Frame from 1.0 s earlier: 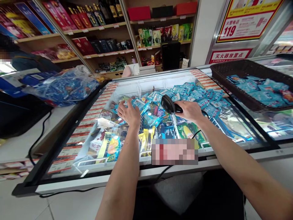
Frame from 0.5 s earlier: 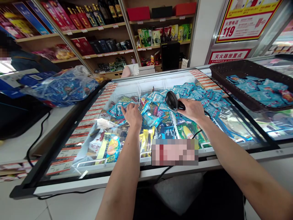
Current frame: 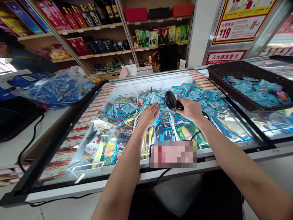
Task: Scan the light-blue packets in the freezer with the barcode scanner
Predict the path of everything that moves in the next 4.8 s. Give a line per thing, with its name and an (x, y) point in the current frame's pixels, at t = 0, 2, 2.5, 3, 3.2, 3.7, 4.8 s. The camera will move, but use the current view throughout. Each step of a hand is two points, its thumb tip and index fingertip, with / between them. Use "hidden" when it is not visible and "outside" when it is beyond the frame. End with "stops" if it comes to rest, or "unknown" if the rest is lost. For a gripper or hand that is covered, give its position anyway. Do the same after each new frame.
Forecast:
black barcode scanner: (173, 101) (167, 106) (165, 107) (164, 107) (164, 107) (164, 108) (168, 104)
light-blue packet: (155, 106) hidden (148, 105) (147, 104) (147, 104) (147, 105) (126, 109)
right hand: (176, 109)/(179, 102) (173, 114)/(172, 105) (171, 114)/(171, 105) (171, 114)/(171, 106) (171, 114)/(171, 106) (171, 115)/(170, 106) (173, 111)/(173, 101)

